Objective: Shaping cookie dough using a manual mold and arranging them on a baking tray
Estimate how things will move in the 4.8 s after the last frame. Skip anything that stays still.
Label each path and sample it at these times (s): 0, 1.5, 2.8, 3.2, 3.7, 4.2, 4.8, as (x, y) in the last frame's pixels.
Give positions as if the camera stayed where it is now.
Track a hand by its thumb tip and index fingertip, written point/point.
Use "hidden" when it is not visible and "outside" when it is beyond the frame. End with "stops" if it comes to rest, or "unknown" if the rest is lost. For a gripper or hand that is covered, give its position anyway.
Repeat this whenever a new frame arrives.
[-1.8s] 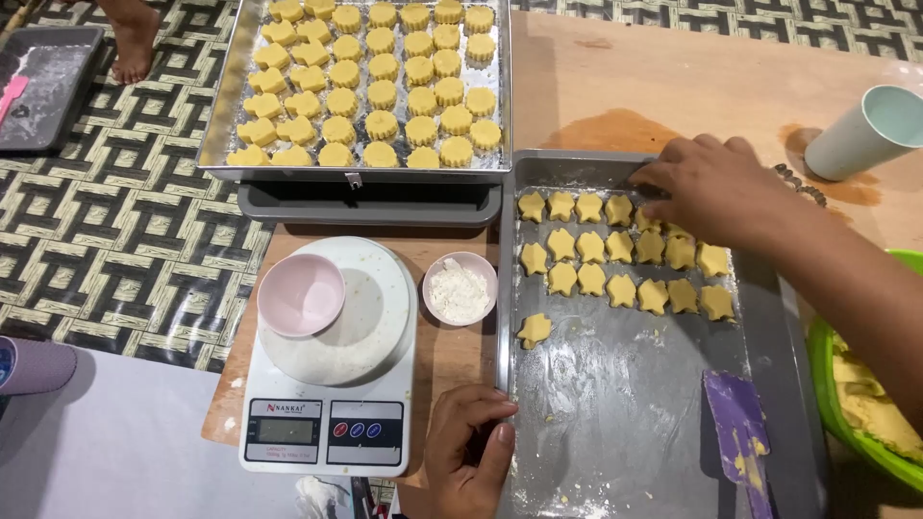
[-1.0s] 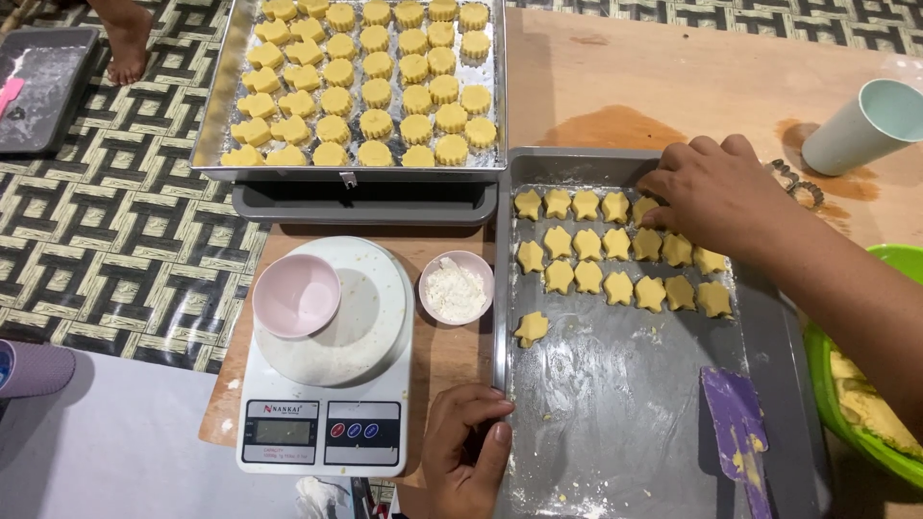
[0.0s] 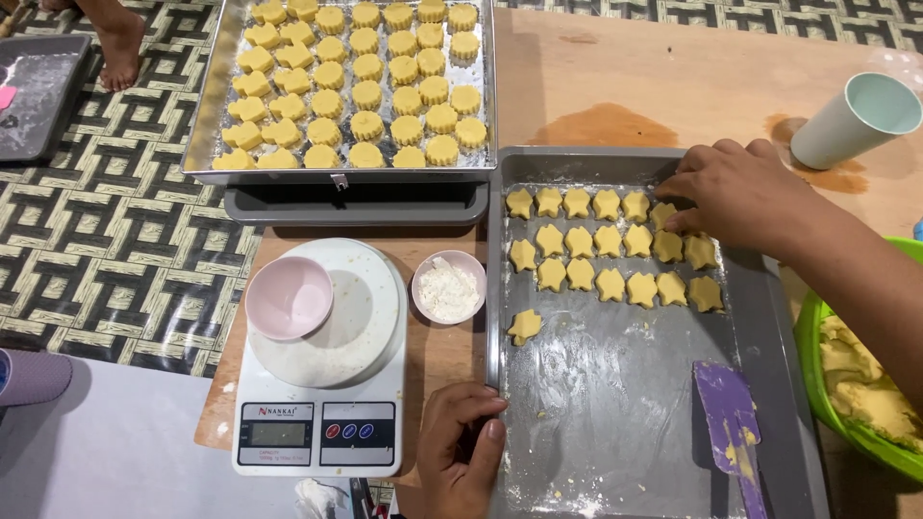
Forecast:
star-shaped dough cookie: (525, 326) (525, 326) (525, 326) (525, 326) (525, 326) (525, 324) (522, 285)
right hand: (663, 227)/(661, 189) (696, 229)/(702, 190) (695, 221)/(700, 182) (624, 256)/(619, 218) (518, 264)/(530, 231) (509, 349)/(554, 291) (527, 298)/(527, 265)

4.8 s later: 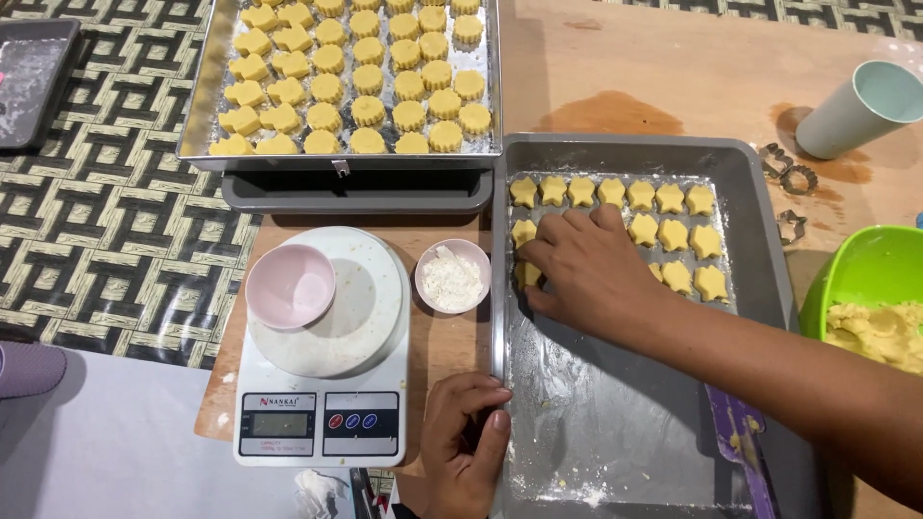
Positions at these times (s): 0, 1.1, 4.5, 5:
star-shaped dough cookie: (528, 274) (524, 271) (556, 306) (556, 306)
right hand: (533, 288)/(533, 254) (526, 293)/(530, 246) outside outside

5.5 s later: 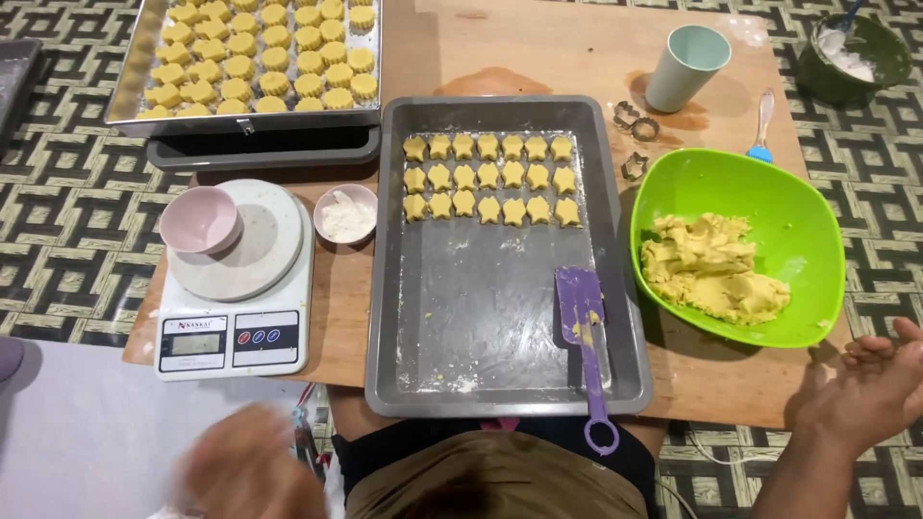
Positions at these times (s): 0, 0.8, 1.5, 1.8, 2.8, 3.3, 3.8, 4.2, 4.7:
purple spatula: (587, 337) (599, 360) (777, 267) (806, 225) (827, 222) (813, 213) (787, 238) (790, 220) (772, 216)
gray baking tray: (502, 249) (510, 269) (495, 275) stops
left hand: (340, 432)/(292, 387) (393, 419)/(374, 361) (513, 314)/(526, 276) (640, 228)/(650, 180) (623, 217)/(637, 177) stops
right hand: (915, 350)/(905, 323) (595, 485)/(582, 431) (836, 274)/(824, 278) (902, 188)/(884, 199) outside/(904, 240) (842, 217)/(825, 224) (898, 223)/(867, 245) (886, 218)/(849, 245) (872, 220)/(844, 237)

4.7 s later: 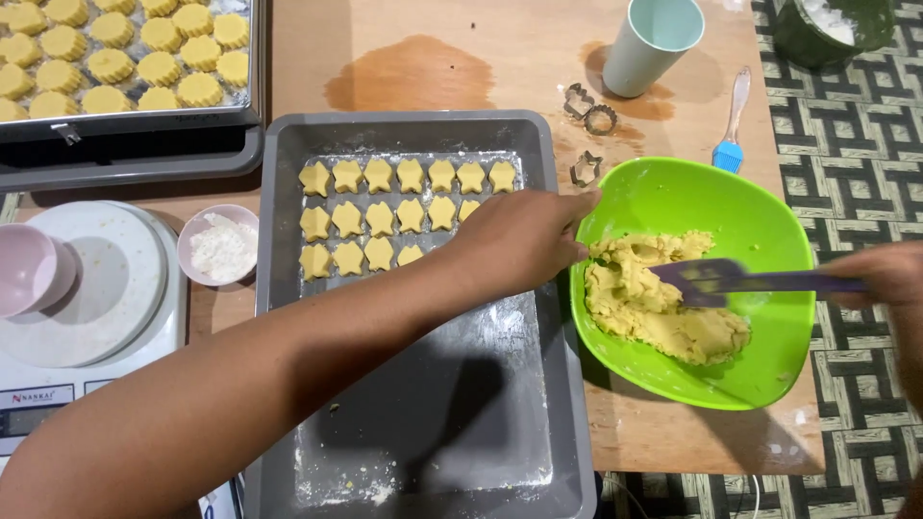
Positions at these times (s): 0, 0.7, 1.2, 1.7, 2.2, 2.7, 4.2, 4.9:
purple spatula: (747, 281) (736, 208) (715, 221) stops
round fluted cookie cutter: (600, 120) (600, 120) (600, 120) (600, 120) (600, 120) (600, 120) (605, 98) (661, 400)
left hand: (577, 249)/(592, 194) (573, 254)/(583, 197) (249, 426)/(259, 378) (229, 475)/(235, 444) (210, 388)/(215, 362) (221, 377)/(226, 353) (253, 371)/(261, 353) (252, 376)/(247, 311)
right hand: (852, 263)/(817, 275) (827, 188)/(861, 150) (676, 309)/(709, 294) (718, 260)/(712, 248) (735, 286)/(744, 267) (725, 270)/(734, 247) (608, 140)/(624, 92) (652, 432)/(673, 375)

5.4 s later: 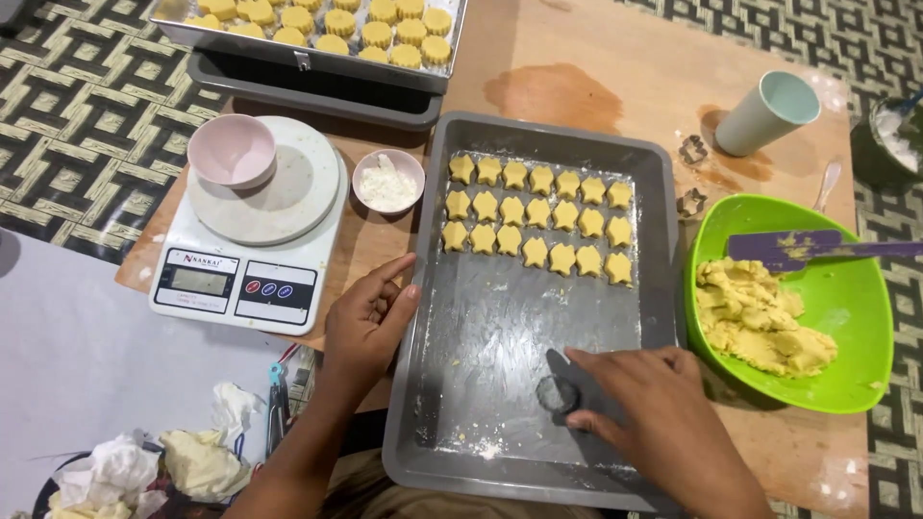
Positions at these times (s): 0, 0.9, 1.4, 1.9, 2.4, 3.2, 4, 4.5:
round fluted cookie cutter: (557, 394) (583, 387) (578, 366) (554, 354) stops
small lump of yellow dough: hidden hidden hidden hidden hidden hidden (803, 288) (611, 336)
left hand: (415, 295)/(415, 260) (454, 297)/(458, 267) (538, 362)/(558, 340) (427, 309)/(432, 302) (427, 312)/(433, 305) (419, 308)/(427, 302) stops
right hand: (574, 422)/(573, 350) (587, 384)/(576, 359) (587, 390)/(581, 347) (825, 326)/(829, 303) (754, 305)/(764, 286) (755, 256)/(777, 230) (822, 264)/(806, 253) (622, 347)/(605, 320)

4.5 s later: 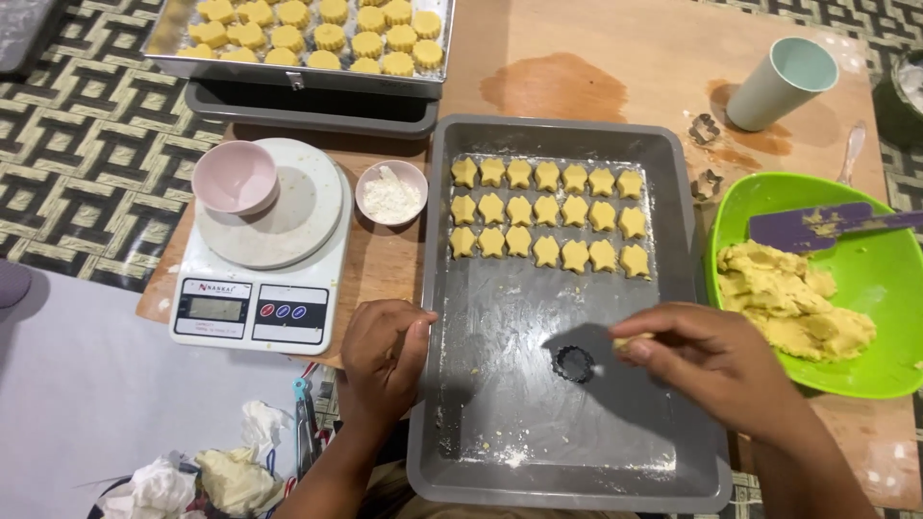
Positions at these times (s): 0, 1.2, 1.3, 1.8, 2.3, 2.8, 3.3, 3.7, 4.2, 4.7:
small lump of yellow dough: (629, 343) hidden hidden hidden hidden (603, 331) (604, 337) (611, 336) hidden hidden
right hand: (641, 354)/(621, 327) (601, 345)/(579, 331) (612, 333)/(581, 327) (600, 341)/(578, 335) (592, 352)/(573, 338) (591, 346)/(576, 334) (591, 356)/(571, 330) (593, 348)/(571, 320) (596, 339)/(570, 318) (648, 353)/(662, 385)

